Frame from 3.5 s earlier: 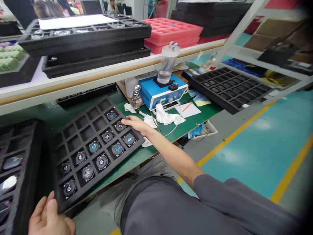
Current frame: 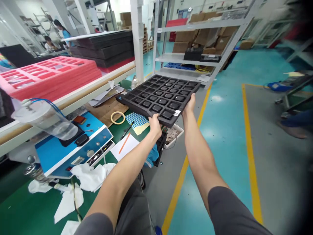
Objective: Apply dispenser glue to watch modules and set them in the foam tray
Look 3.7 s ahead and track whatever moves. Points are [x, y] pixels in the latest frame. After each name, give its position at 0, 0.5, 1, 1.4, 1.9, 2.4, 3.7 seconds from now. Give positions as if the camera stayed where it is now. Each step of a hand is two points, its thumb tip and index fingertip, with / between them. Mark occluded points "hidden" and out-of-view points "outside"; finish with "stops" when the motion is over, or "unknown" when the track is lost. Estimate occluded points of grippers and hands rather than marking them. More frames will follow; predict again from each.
black foam tray with white label: [160, 95] [149, 111] [125, 143] stops
crumpled white wipe: [70, 228] [70, 228] outside [78, 228] [71, 209] outside hidden
crumpled white wipe: [68, 201] [68, 201] [68, 201] [68, 201] [72, 207] outside hidden
large crumpled white wipe: [92, 176] [92, 176] [92, 176] [93, 189] [100, 180] [88, 191] [86, 176]

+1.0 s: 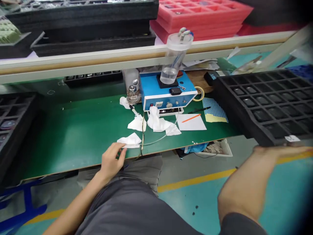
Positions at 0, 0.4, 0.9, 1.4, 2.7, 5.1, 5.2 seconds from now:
black foam tray of purple watch modules: [12, 127] [12, 127] [12, 127] [12, 127] [12, 127] [83, 146] [81, 146]
crumpled white wipe: [130, 140] [130, 134] [129, 122] [117, 128] hidden hidden hidden
crumpled white wipe: [137, 123] [137, 123] [139, 120] [124, 122] hidden hidden hidden
large crumpled white wipe: [160, 123] [157, 121] [163, 119] [171, 118] [192, 109] stops
left hand: [127, 148]/[129, 145] [124, 134]/[127, 133] [129, 121]/[129, 118] [119, 121]/[117, 123] [75, 136]/[72, 130] [29, 197]/[19, 195] [16, 190]/[4, 188]

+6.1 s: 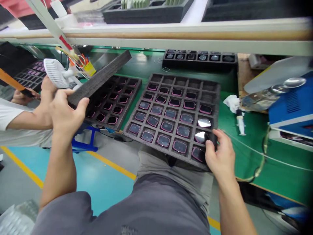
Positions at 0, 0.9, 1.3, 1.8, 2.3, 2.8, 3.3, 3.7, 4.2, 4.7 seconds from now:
black foam tray of purple watch modules: [175, 116] [184, 111] [184, 110] [193, 104] [195, 99] stops
black foam tray partly filled with watch screens: [100, 78] [168, 79] stops
clear dispenser tube with needle: [271, 159] [271, 159] [275, 148] [309, 151] outside outside outside outside outside outside
purple square watch module: [199, 154] [210, 149] [210, 144] [223, 138] [219, 138] stops
left hand: [89, 101]/[77, 93] [156, 125]/[157, 114] [187, 153]/[198, 146] [218, 141]/[216, 138] [245, 124]/[241, 120] [287, 116]/[268, 114] [268, 87]/[290, 100] [273, 90]/[298, 104] [262, 102]/[295, 114] [262, 103]/[293, 114]
right hand: [209, 142]/[212, 131] [223, 139]/[226, 129] outside/[309, 155] outside outside outside outside outside outside outside

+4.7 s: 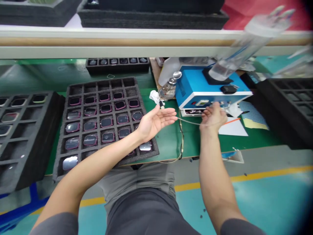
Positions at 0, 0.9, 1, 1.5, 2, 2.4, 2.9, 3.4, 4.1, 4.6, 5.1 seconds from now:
left hand: [160, 105]/[174, 111] [161, 102]/[175, 109] [160, 102]/[175, 109] [160, 102]/[175, 109] [161, 102]/[175, 109] [160, 102]/[175, 109] [153, 101]/[174, 108] [158, 104]/[175, 109] stops
right hand: [216, 103]/[214, 106] [218, 99]/[211, 104] [214, 100]/[216, 103] [217, 100]/[214, 103] [214, 100]/[219, 102] [215, 100]/[216, 103] [217, 98]/[211, 104] [216, 99]/[213, 104] [219, 100]/[210, 105] [219, 99]/[210, 105] [222, 98]/[210, 106]

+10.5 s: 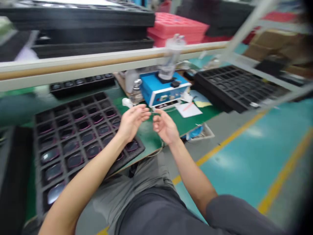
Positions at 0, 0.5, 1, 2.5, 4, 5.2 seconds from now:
clear dispenser tube with needle: [159, 114] [151, 115] [145, 117] [149, 119] [165, 105] [155, 108]
purple square watch module: [132, 146] hidden hidden [141, 154] [123, 107] [128, 114]
left hand: [143, 108]/[146, 106] [145, 162]/[142, 156] [144, 157]/[142, 152] [143, 152]/[142, 150] [126, 108]/[124, 105] [135, 117]/[130, 117]

